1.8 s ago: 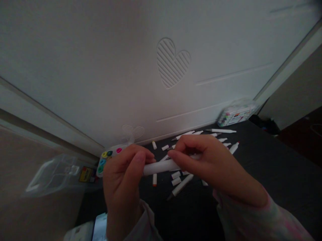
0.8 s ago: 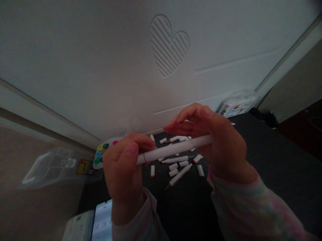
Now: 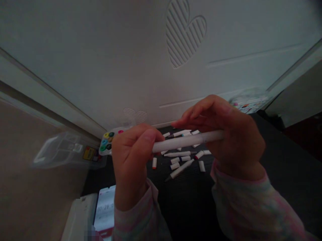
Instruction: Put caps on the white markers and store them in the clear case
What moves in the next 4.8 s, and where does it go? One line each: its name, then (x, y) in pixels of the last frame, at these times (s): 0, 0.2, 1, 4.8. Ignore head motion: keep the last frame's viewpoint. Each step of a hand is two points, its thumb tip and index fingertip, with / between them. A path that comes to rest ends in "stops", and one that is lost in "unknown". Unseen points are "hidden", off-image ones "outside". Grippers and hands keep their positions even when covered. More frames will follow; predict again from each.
white marker with green-ended caps: (185, 141) (180, 145) hidden (176, 120)
left hand: (153, 130)/(166, 148) (147, 126)/(160, 145) (195, 128)/(192, 127) (171, 132)/(166, 119)
right hand: (208, 105)/(197, 123) (198, 117)/(189, 131) unknown

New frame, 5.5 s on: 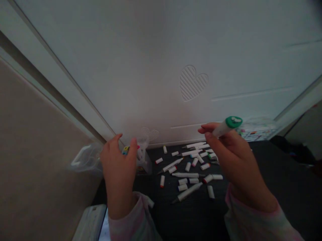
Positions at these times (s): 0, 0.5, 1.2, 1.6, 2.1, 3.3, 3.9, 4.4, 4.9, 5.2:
white marker with green-ended caps: (220, 130) (236, 126) (258, 129) (265, 139) (210, 147) (181, 170) (136, 151) (136, 149) (143, 149) (143, 152)
clear plastic case with markers: (139, 155) (141, 155) (171, 171) (175, 174) (188, 175) (183, 175) (143, 160) (142, 159) (144, 160) (143, 163)
left hand: (133, 140)/(121, 135) (148, 154)/(131, 138) (159, 155)/(154, 142) (176, 175)/(174, 150) (194, 191)/(189, 143) (190, 188)/(178, 135) (145, 149)/(130, 131) (143, 149)/(130, 135) (148, 150)/(135, 139) (145, 148)/(132, 140)
right hand: (207, 136)/(201, 129) (214, 134)/(212, 127) (269, 121)/(248, 110) (285, 124)/(260, 117) (206, 148)/(206, 126) (196, 156)/(184, 152) (213, 145)/(204, 143) (211, 145)/(202, 142) (208, 146)/(200, 143) (207, 146)/(199, 143)

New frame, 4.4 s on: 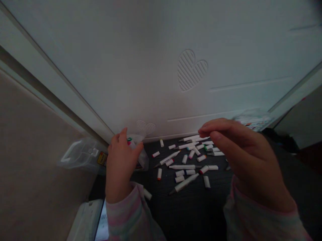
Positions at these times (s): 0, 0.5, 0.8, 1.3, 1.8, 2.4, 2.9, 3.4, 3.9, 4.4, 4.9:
white marker with green-ended caps: (131, 143) (139, 143) (139, 145) (139, 151) (138, 160) stops
white dual-tip marker with orange nibs: (168, 159) (168, 159) (168, 159) (168, 159) (171, 155) (173, 153) (176, 147) (181, 144) (186, 143) (192, 136) (191, 128)
left hand: (139, 143)/(125, 129) (144, 144)/(131, 133) (141, 141)/(127, 133) (140, 135)/(128, 129) (179, 153)/(179, 151) (173, 153)/(174, 153) (171, 137)/(172, 133) (167, 130)/(172, 130) (172, 129)/(176, 131) (171, 128)/(174, 127) (178, 133)/(174, 127)
right hand: (211, 135)/(201, 132) (208, 136)/(200, 133) (206, 137)/(198, 133) (207, 136)/(198, 133) (211, 133)/(202, 131) (212, 133)/(203, 130) (207, 135)/(198, 134) (191, 150)/(178, 131) (189, 156)/(179, 135) (190, 149)/(182, 131) (198, 132)/(195, 121)

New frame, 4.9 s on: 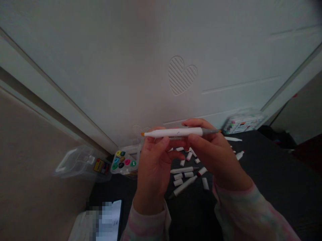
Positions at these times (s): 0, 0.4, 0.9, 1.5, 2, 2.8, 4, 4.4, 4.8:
white dual-tip marker with orange nibs: (180, 133) (181, 137) (185, 140) (189, 136) stops
left hand: (169, 138)/(165, 132) (177, 145)/(175, 137) (187, 149)/(181, 135) (177, 144)/(174, 136) stops
right hand: (188, 136)/(186, 125) (196, 131)/(189, 127) (198, 129)/(190, 129) (200, 126)/(194, 128) (198, 127)/(192, 128) (197, 128)/(191, 128) (195, 128)/(190, 129) stops

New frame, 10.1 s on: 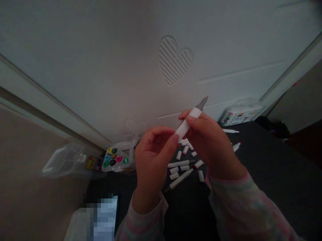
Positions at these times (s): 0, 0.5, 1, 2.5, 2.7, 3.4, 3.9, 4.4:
white dual-tip marker with orange nibs: (185, 125) (185, 127) (186, 135) (180, 136) (178, 134) (177, 134) (201, 115) (211, 108)
left hand: (177, 137)/(174, 132) (176, 140)/(166, 131) (185, 152)/(164, 131) (162, 140)/(175, 125) (160, 136)/(174, 124) (164, 135)/(171, 126) (161, 133)/(165, 127) (125, 130)/(129, 127)
right hand: (187, 118)/(183, 118) (196, 115)/(188, 117) (197, 120)/(186, 123) (194, 133)/(180, 132) (190, 131)/(177, 130) (184, 133)/(173, 130) (209, 110)/(202, 110) (222, 102)/(217, 104)

